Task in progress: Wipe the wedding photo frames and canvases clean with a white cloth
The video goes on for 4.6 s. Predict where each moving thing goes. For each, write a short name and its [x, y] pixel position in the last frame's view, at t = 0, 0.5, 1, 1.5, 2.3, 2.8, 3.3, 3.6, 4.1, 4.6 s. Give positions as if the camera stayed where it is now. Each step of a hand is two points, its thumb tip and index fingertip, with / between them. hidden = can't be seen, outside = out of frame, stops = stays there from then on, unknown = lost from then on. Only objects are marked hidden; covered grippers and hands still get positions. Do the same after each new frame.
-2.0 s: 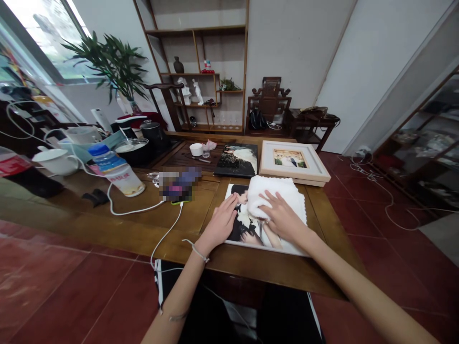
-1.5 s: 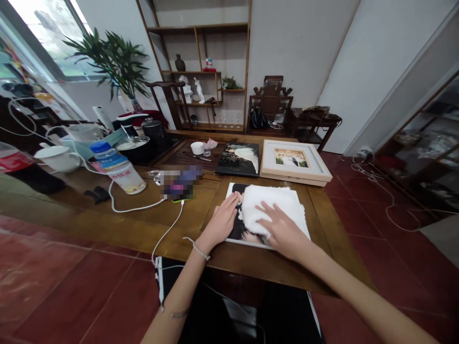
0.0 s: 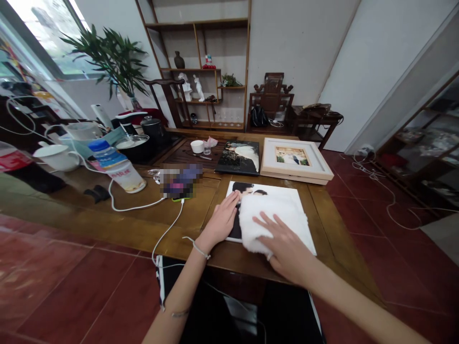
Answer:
white cloth: [274, 223] [275, 212] [288, 198] [272, 239] [275, 242] [278, 202] [298, 207] [284, 205] [293, 200] [294, 238]
right hand: [273, 253]/[254, 242] [267, 241]/[253, 231] [277, 213]/[267, 204] [271, 275]/[250, 265] [280, 280]/[253, 268] [268, 221]/[256, 210] [294, 226]/[279, 217] [279, 227]/[264, 220] [291, 217]/[276, 209] [305, 275]/[281, 271]

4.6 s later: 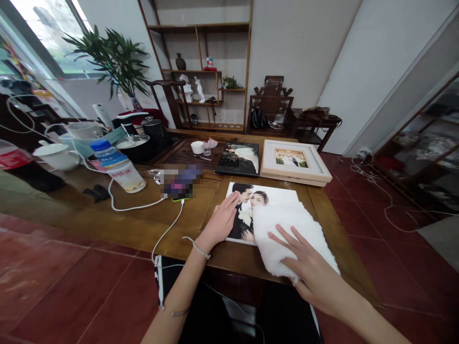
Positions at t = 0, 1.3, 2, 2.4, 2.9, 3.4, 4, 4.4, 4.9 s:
white cloth: [293, 239] [296, 197] [296, 197] [277, 244] [290, 206] [280, 201] [269, 231] [275, 196] [276, 212]
right hand: [304, 276]/[281, 271] [293, 214]/[281, 207] [292, 212]/[280, 205] [279, 281]/[257, 271] [288, 228]/[273, 220] [275, 219]/[263, 212] [272, 263]/[251, 251] [268, 212]/[256, 206] [271, 229]/[258, 222]

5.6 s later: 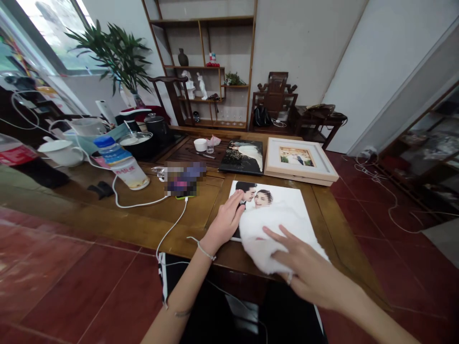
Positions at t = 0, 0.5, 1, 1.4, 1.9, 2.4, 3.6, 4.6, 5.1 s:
white cloth: [280, 241] [257, 185] [304, 200] [293, 239] [300, 210] [295, 198] [293, 197] [286, 220] [290, 192]
right hand: [288, 271]/[267, 267] [246, 191]/[244, 195] [298, 212]/[291, 210] [303, 269]/[288, 267] [295, 228]/[286, 225] [292, 210]/[284, 205] [282, 207]/[275, 204] [280, 246]/[267, 240] [277, 197]/[271, 195]

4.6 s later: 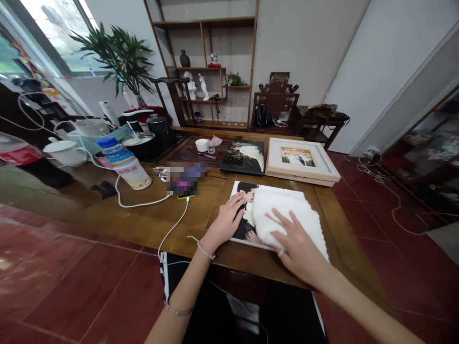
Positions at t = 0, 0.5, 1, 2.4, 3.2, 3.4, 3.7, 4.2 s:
white cloth: [288, 221] [292, 192] [279, 240] [281, 195] [278, 203] [265, 225] [297, 217] [254, 185]
right hand: [281, 246]/[268, 240] [278, 198]/[272, 195] [274, 273]/[257, 266] [271, 210]/[262, 206] [263, 219]/[255, 211] [254, 252]/[243, 250] [287, 229]/[277, 225] [241, 186]/[240, 191]

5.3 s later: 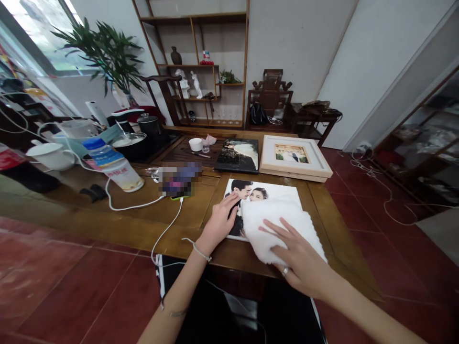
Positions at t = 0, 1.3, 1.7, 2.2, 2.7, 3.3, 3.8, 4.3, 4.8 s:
white cloth: [282, 231] [296, 196] [288, 243] [296, 197] [290, 223] [296, 222] [295, 199] [302, 221] [294, 200]
right hand: [282, 261]/[269, 260] [286, 207]/[280, 204] [286, 276]/[272, 272] [284, 207]/[279, 203] [288, 247]/[278, 244] [290, 250]/[280, 247] [288, 213]/[280, 209] [297, 245]/[290, 246] [286, 214]/[279, 211]

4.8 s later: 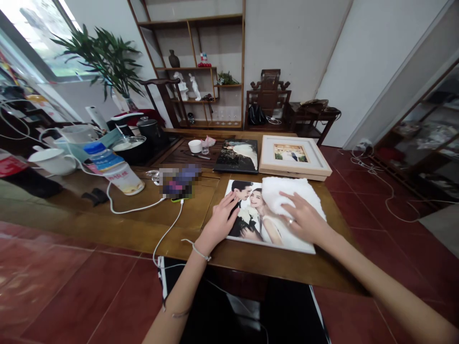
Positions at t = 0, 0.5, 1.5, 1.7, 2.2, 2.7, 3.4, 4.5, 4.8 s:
white cloth: [293, 199] [284, 227] [273, 243] [272, 218] [268, 199] [269, 203] [270, 224] [269, 213] [277, 198]
right hand: [285, 214]/[278, 210] [277, 255]/[266, 251] [260, 281]/[253, 272] [263, 242]/[254, 235] [255, 219]/[248, 212] [259, 223]/[251, 216] [264, 253]/[253, 247] [265, 239]/[254, 236] [264, 214]/[259, 209]

